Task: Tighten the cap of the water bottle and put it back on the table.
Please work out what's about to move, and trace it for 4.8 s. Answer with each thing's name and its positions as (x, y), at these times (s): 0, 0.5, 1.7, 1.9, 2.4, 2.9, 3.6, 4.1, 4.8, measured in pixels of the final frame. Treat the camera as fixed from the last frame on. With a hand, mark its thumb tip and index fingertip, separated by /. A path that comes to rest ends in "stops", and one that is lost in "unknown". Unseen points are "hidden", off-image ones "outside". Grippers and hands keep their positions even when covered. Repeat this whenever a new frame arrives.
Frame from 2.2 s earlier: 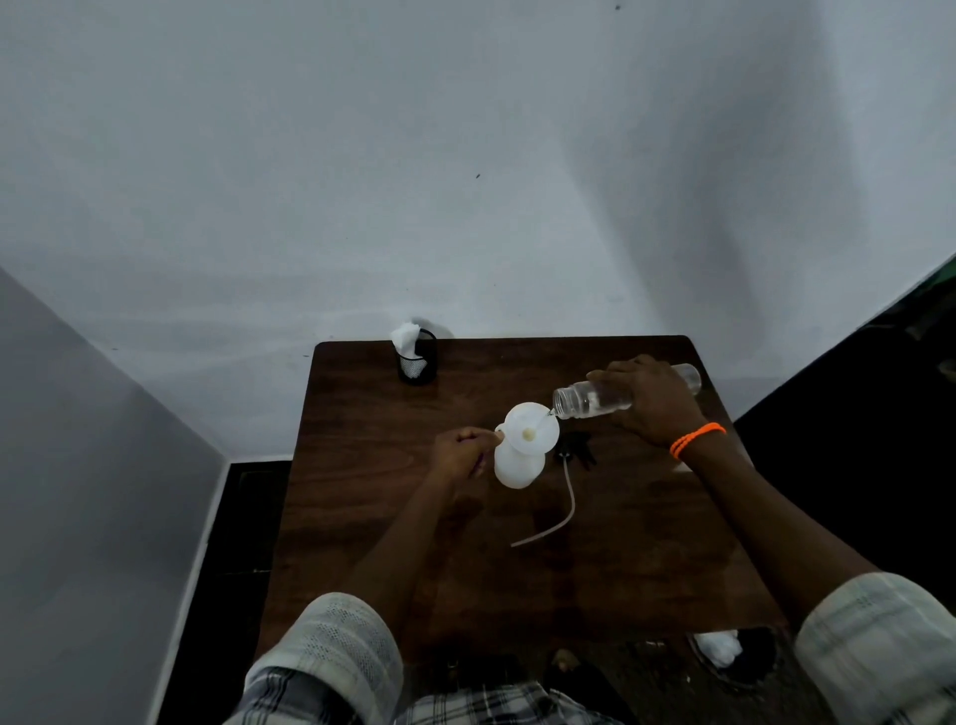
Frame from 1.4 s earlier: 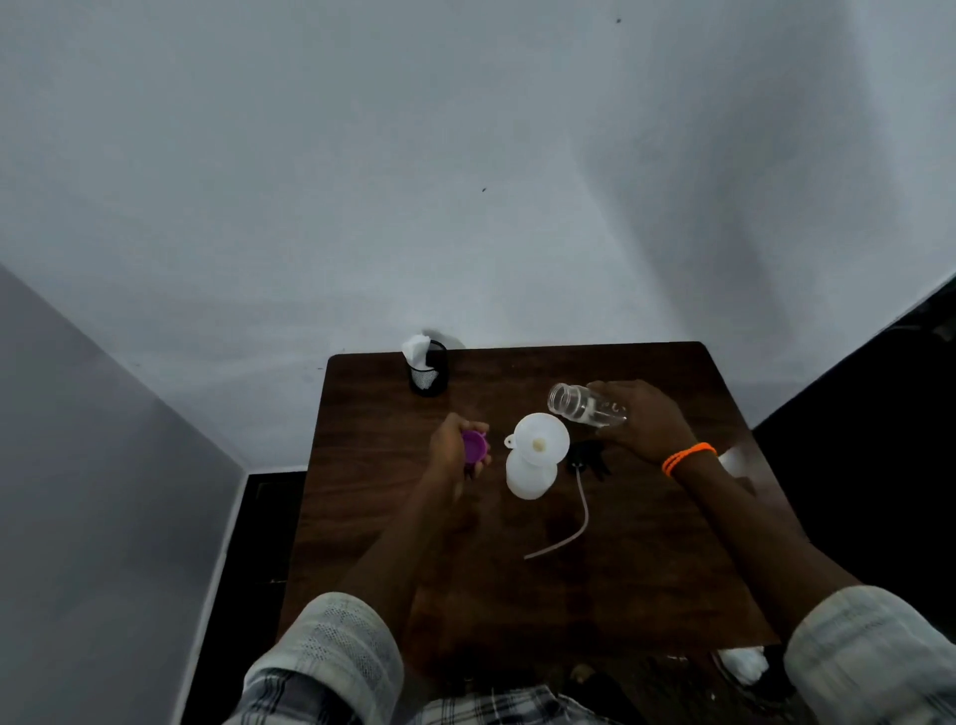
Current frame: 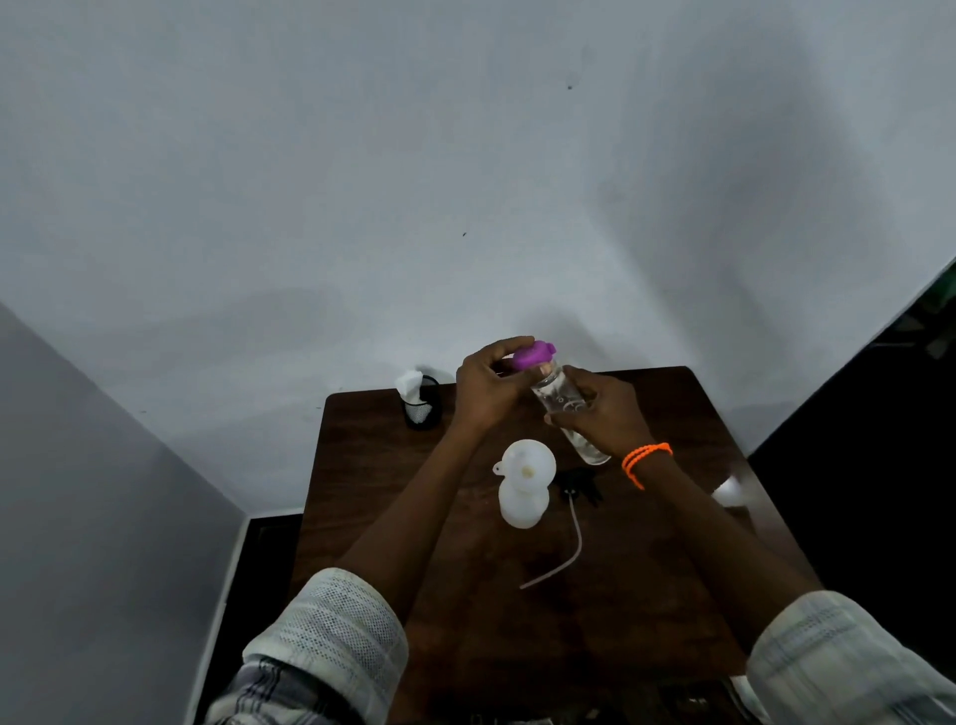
clear plastic water bottle: (569, 410) (568, 406) (562, 394) (560, 389) (553, 384) (550, 381) (547, 379) (534, 378) (491, 395)
purple bottle cap: (533, 354) (538, 348) (533, 336) (537, 333) (538, 321) (541, 318) (538, 319) (533, 320) (487, 357)
left hand: (545, 370)/(527, 343) (538, 351)/(528, 343) (528, 354)/(525, 327) (514, 353)/(515, 329) (515, 331)/(518, 332) (516, 317)/(529, 328) (543, 331)/(518, 316) (516, 328)/(514, 319) (491, 376)/(482, 357)
right hand: (549, 424)/(561, 373) (546, 418)/(556, 374) (543, 406)/(554, 364) (545, 401)/(551, 364) (537, 388)/(544, 352) (534, 385)/(542, 348) (530, 380)/(539, 354) (526, 383)/(527, 348) (487, 395)/(487, 371)

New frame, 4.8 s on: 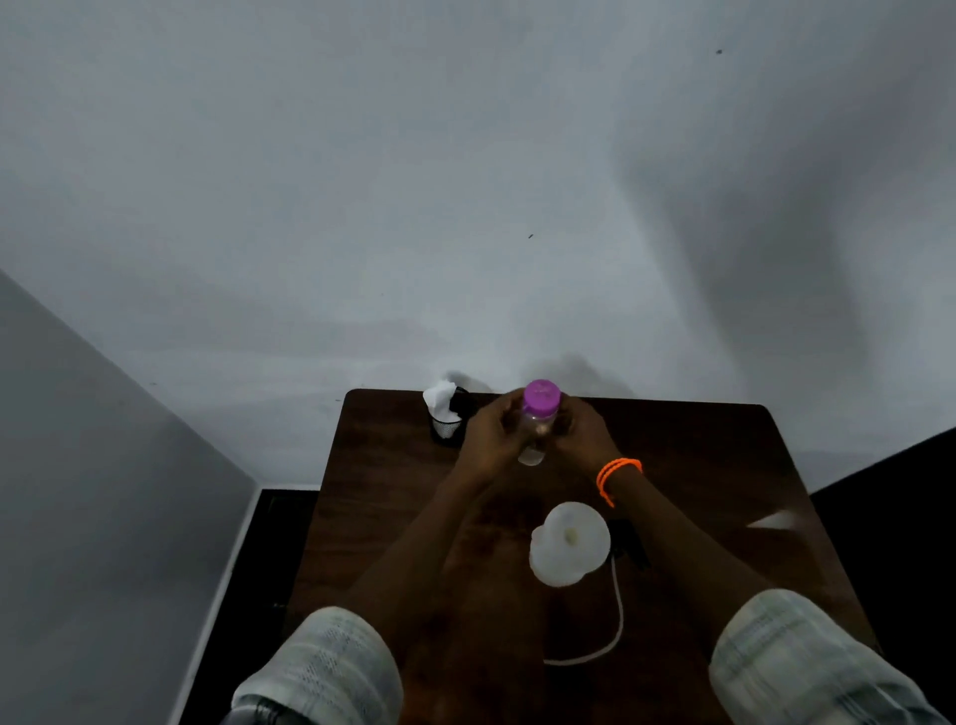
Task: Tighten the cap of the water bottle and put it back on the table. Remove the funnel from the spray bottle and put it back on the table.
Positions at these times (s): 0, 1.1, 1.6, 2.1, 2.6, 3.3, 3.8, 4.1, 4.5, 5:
clear plastic water bottle: (536, 433) (518, 415) stops
purple bottle cap: (541, 396) (524, 379) stops
white plastic funnel: (575, 535) (575, 535) (575, 535) (577, 533) (581, 526) (570, 470) (565, 448) (564, 437) stops
black spray nozzle with tube: (626, 541) (626, 541) (626, 541) (626, 541) (626, 541) (626, 541) (626, 541) (626, 541) (626, 541) (607, 544)
left hand: (544, 423)/(533, 392) (514, 429)/(505, 418) (533, 500)/(537, 525) (544, 536)/(544, 535) (544, 525)/(547, 526) (547, 482)/(544, 478) (550, 469)/(548, 460) (552, 459)/(549, 448) (542, 491)/(541, 493) (560, 581)/(547, 520)
right hand: (534, 439)/(536, 407) (547, 446)/(552, 411) (592, 490)/(591, 486) (602, 525)/(601, 515) (607, 519)/(606, 513) (598, 497)/(589, 482) (580, 475)/(578, 454) (581, 466)/(584, 434) (626, 512)/(635, 513) (608, 539)/(636, 548)

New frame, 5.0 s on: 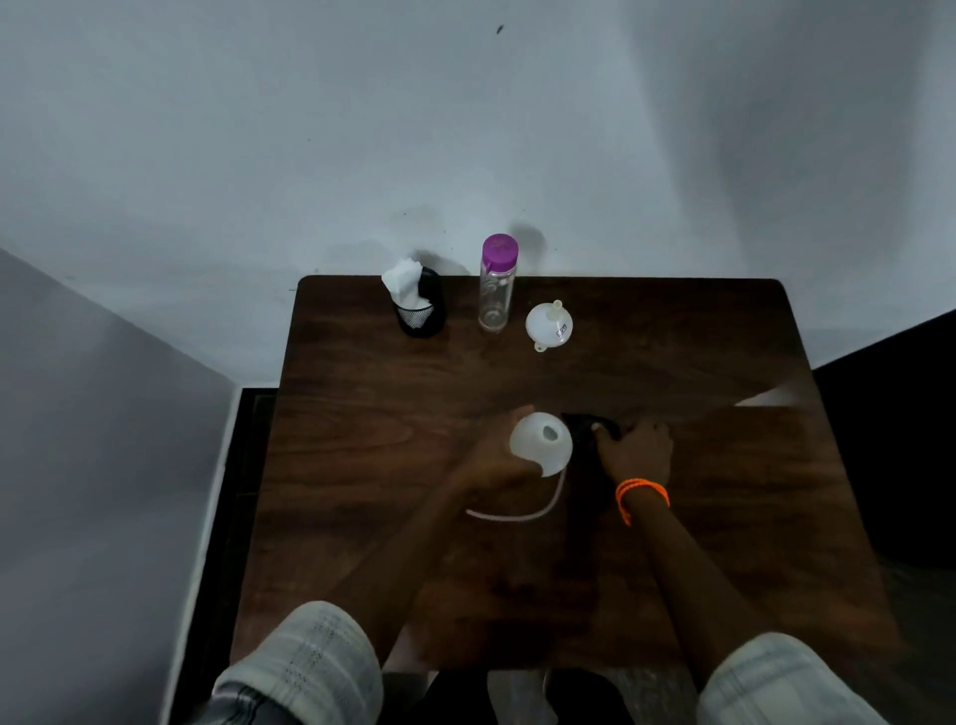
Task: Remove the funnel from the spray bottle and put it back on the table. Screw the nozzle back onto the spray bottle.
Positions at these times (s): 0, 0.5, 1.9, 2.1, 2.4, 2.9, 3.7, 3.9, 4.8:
white spray bottle: (539, 444) (539, 444) (490, 433) (491, 430) (495, 423) (538, 450) (520, 411) (519, 410) (523, 419)
black spray nozzle with tube: (592, 433) (582, 427) (703, 210) (660, 226) (549, 297) (480, 268) (560, 347) (561, 350) (552, 367)
left hand: (538, 473)/(527, 412) (550, 475)/(534, 413) (515, 496)/(476, 416) (515, 494)/(474, 414) (519, 484)/(475, 407) (561, 521)/(528, 427) (546, 460)/(502, 392) (550, 462)/(502, 390) (562, 470)/(510, 392)
right hand: (593, 429)/(622, 436) (556, 420)/(581, 436) (655, 282)/(677, 245) (624, 295)/(641, 256) (535, 365)/(545, 320) (440, 311)/(487, 321) (531, 395)/(529, 367) (541, 395)/(534, 366) (503, 408)/(544, 394)

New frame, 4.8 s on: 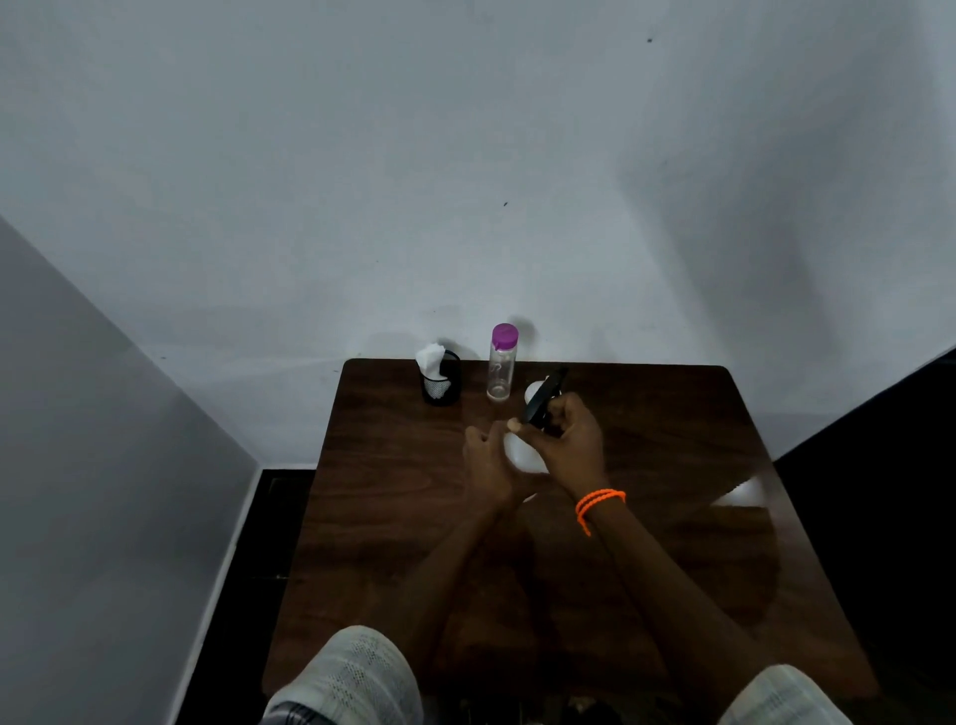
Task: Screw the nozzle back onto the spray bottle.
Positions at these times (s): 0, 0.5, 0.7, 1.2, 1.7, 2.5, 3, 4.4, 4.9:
left hand: (554, 480)/(514, 425) (549, 470)/(509, 426) (549, 474)/(512, 428) (548, 468)/(509, 424) (544, 485)/(507, 431) (553, 479)/(514, 430) (552, 485)/(517, 431) (539, 473)/(512, 431) (537, 468)/(509, 437)
right hand: (510, 427)/(539, 419) (510, 417)/(520, 407) (502, 423)/(533, 420) (504, 424)/(527, 414) (516, 424)/(577, 364) (507, 420)/(527, 400) (519, 428)/(537, 410) (489, 425)/(527, 411) (489, 426)/(524, 415)

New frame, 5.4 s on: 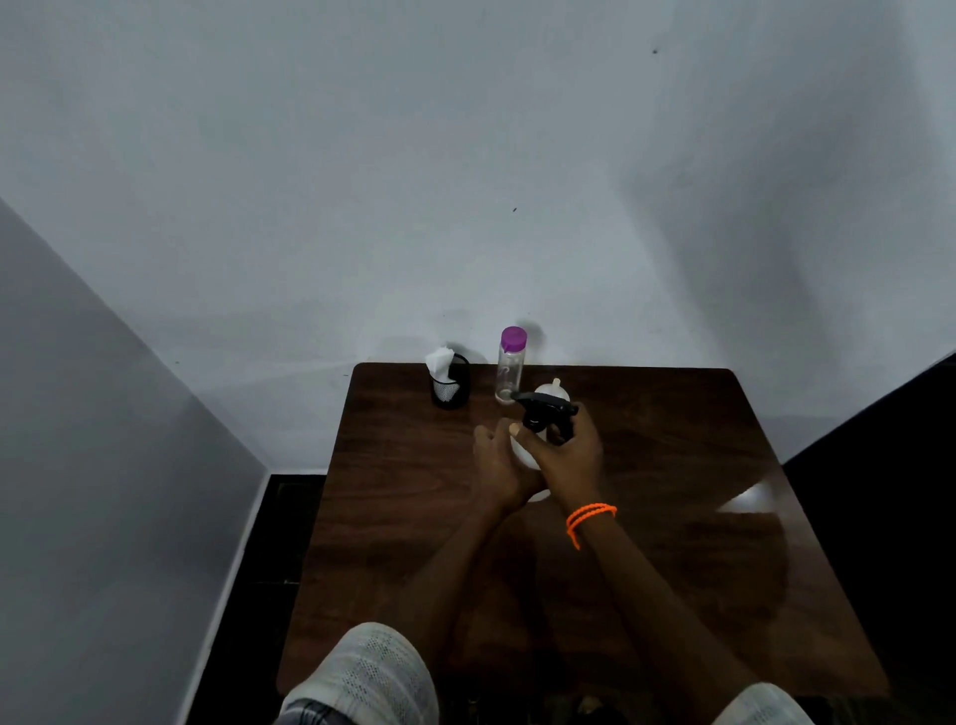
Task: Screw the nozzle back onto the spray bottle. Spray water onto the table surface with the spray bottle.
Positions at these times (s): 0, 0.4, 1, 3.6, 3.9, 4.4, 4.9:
white spray bottle: (527, 456) (533, 457) (535, 460) (490, 566) (495, 599) (506, 613) (557, 632)
black spray nozzle with tube: (547, 411) (555, 414) (558, 420) (451, 492) (447, 516) (476, 518) (562, 524)
right hand: (513, 428)/(542, 407) (523, 428)/(550, 412) (530, 429)/(553, 419) (430, 512)/(435, 500) (416, 532)/(440, 540) (443, 527)/(464, 538) (532, 520)/(545, 540)

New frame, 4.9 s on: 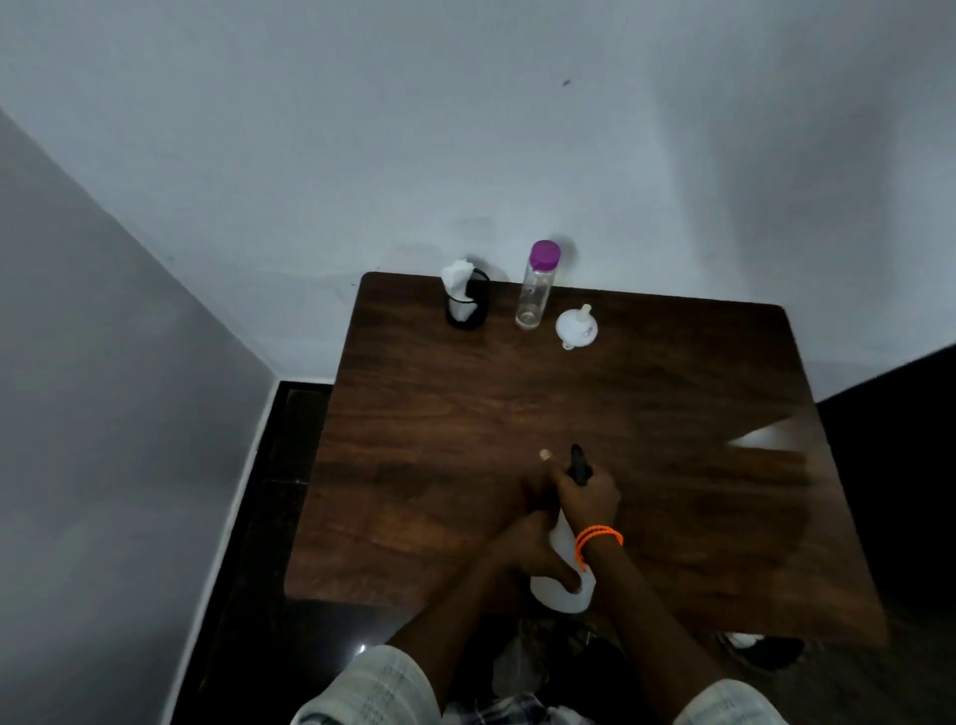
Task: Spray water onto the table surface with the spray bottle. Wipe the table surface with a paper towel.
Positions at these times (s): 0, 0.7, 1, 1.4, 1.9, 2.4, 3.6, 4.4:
white spray bottle: (563, 570) (636, 595) (651, 600) (662, 589) (663, 543) (660, 464) (645, 321) (642, 316)
black spray nozzle with tube: (578, 465) (679, 496) (718, 511) (743, 509) (724, 453) (695, 395) (676, 282) (662, 278)
left hand: (574, 590)/(565, 539) (673, 621)/(643, 561) (663, 622)/(667, 563) (672, 604)/(677, 558) (672, 557)/(668, 500) (656, 411)/(656, 443) (636, 343)/(632, 328) (476, 321)/(480, 319)
right hand: (546, 458)/(558, 479) (639, 477)/(645, 509) (683, 487)/(679, 514) (712, 482)/(703, 510) (681, 435)/(685, 461) (655, 414)/(674, 416) (656, 308)/(676, 285) (514, 348)/(516, 342)

